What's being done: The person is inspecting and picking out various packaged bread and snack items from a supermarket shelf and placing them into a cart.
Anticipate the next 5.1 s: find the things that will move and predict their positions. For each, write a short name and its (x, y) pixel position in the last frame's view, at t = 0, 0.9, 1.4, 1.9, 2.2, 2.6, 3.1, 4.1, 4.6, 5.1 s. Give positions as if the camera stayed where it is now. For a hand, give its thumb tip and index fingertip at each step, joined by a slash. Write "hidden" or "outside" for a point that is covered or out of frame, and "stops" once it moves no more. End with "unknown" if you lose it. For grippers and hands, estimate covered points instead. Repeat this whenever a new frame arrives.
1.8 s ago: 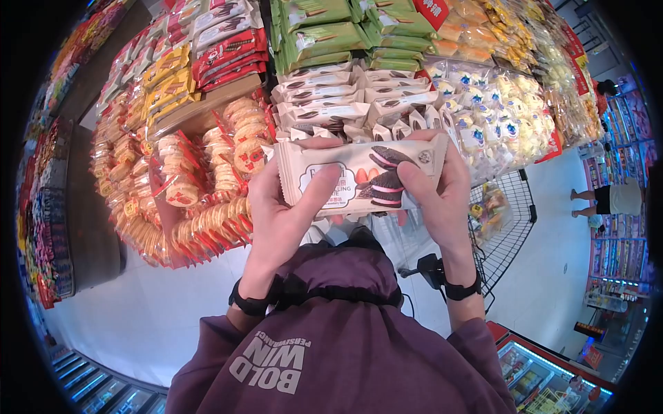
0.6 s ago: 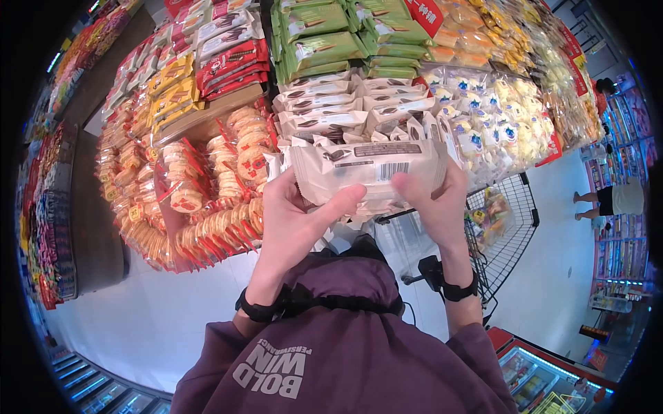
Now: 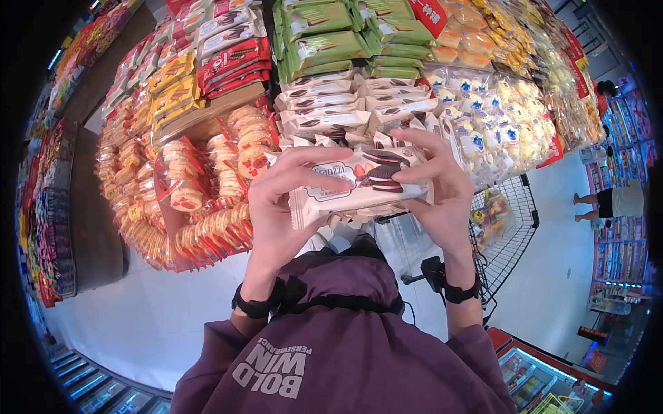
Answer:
cream Franzzi cookie packet: (360, 181) (359, 195) (341, 224) (362, 205) (390, 171) (345, 123) (324, 126) (400, 125) (416, 140) (369, 157)
left hand: (346, 208)/(345, 183) (347, 212)/(338, 174) (336, 225)/(339, 205) (329, 216)/(318, 198) (316, 197)/(306, 184) (339, 179)/(298, 139) (336, 184)/(301, 143) (350, 214)/(353, 184) (372, 206)/(381, 176) (386, 223)/(380, 201)
right hand: (394, 195)/(396, 163) (374, 206)/(392, 184) (377, 215)/(357, 203) (383, 215)/(374, 190) (408, 185)/(402, 160) (358, 135)/(358, 108) (333, 128)/(326, 108) (414, 124)/(427, 105) (431, 146)/(444, 131) (371, 156)/(385, 146)

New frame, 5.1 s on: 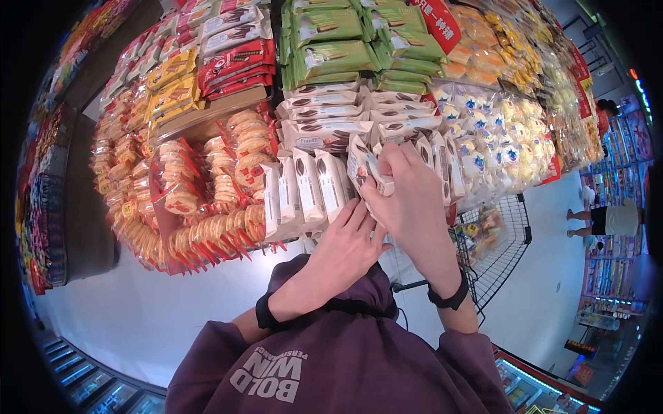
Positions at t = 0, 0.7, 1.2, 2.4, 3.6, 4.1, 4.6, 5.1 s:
cream Franzzi cookie packet: (369, 172) (361, 188) (338, 195) stops
black wire shopping cart: (491, 243) (491, 243) (491, 243) (487, 249) (485, 248) (484, 254) (467, 263) (465, 252)
left hand: (383, 243)/(379, 221) (369, 234)/(359, 184) (365, 230)/(364, 174) (374, 281)/(386, 269) (431, 261)/(440, 247) (429, 258)/(426, 247) stops
right hand: (374, 178)/(389, 169) (380, 230)/(380, 200) (383, 234)/(377, 194) (463, 257)/(462, 257) (414, 271)/(415, 268) (484, 245)/(480, 244) (473, 247)/(475, 249) (468, 253)/(470, 257)

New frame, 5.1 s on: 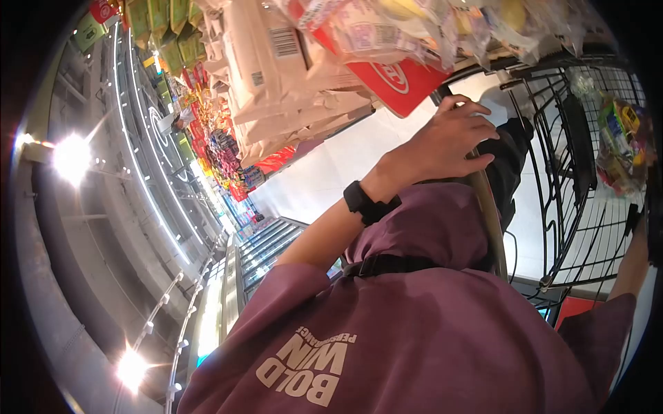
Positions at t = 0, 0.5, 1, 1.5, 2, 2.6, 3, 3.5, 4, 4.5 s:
Horsh toast bread packet: hidden hidden (642, 233) (207, 212) (182, 175) (197, 169) (208, 192) (202, 183) (207, 183) (212, 191)
black wire shopping cart: (585, 176) (615, 180) (623, 193) hidden hidden hidden hidden hidden hidden hidden
left hand: (490, 161)/(495, 139) (489, 158)/(495, 137) (466, 181)/(468, 161) (203, 261)/(201, 203) (188, 189)/(184, 170) (202, 175)/(199, 157) (215, 189)/(206, 182) (201, 184)/(201, 171) (202, 177)/(211, 171) (219, 188)/(208, 181)

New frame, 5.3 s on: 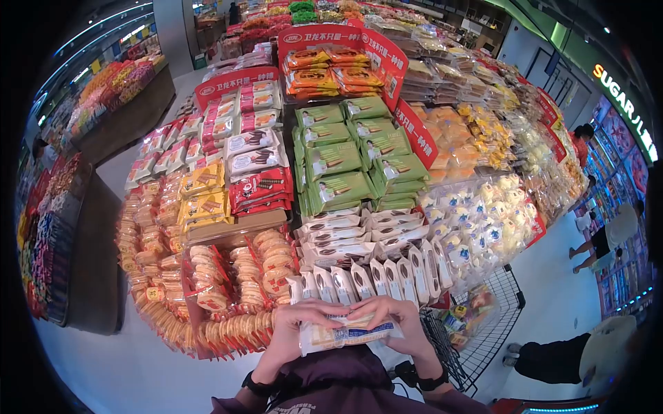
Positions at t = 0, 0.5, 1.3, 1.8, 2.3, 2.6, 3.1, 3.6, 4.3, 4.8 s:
Horsh toast bread packet: (350, 330) (371, 271) (382, 263) (419, 268) (411, 271) (418, 281) (410, 271) (393, 280) (346, 352) (341, 372)
left hand: (338, 338)/(341, 324) (352, 273)/(348, 264) (353, 258)/(362, 260) (391, 283)/(375, 249) (401, 277)/(389, 257) (406, 292)/(402, 269) (356, 259)/(361, 248) (387, 291)/(379, 277) (343, 365)/(337, 352) (337, 385)/(328, 367)
right hand: (372, 337)/(372, 330) (394, 264)/(396, 238) (404, 289)/(394, 266) (429, 276)/(440, 255) (427, 280)/(432, 249) (427, 284)/(429, 267) (425, 284)/(427, 279) (479, 290)/(484, 285) (416, 346)/(424, 343) (426, 345)/(436, 341)

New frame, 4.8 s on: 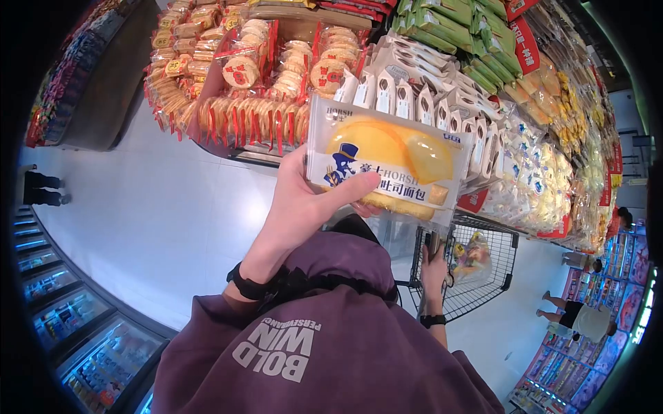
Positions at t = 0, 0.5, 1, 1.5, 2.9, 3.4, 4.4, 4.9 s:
Horsh toast bread packet: (385, 166) (478, 173) (547, 206) (558, 214) (573, 186) (570, 185) (608, 120) (588, 70)
black wire shopping cart: (467, 265) (486, 267) (509, 268) (519, 269) (532, 262) (568, 240) stops
left hand: (372, 181)/(369, 153) (453, 173)/(447, 158) (538, 198)/(531, 195) (552, 208)/(546, 204) (564, 184)/(559, 180) (565, 183)/(560, 179) (575, 179)/(569, 179) (571, 173)/(566, 174)
right hand: (426, 247)/(436, 250) (449, 251)/(455, 254) (468, 258)/(470, 261) (481, 263)/(484, 263) (503, 261)/(510, 255) (557, 231)/(568, 226) (606, 128)/(609, 126) (591, 80)/(590, 75)

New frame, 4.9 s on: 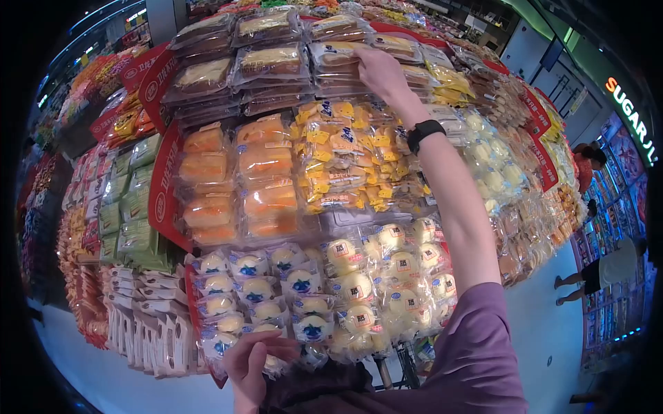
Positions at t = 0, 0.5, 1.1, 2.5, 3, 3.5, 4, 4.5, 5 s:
black wire shopping cart: (416, 362) (416, 362) (416, 362) (388, 401) (380, 412) outside outside outside outside
left hand: (255, 340)/(273, 333) (259, 352)/(277, 346) (312, 372)/(315, 368) outside outside outside outside outside/(237, 409) (212, 399)/(209, 393)
right hand: (362, 61)/(357, 56) (365, 83)/(369, 64) (442, 347)/(442, 355) (373, 394)/(386, 393) (352, 407)/(363, 405) outside outside (220, 413)/outside (190, 401)/(199, 401)

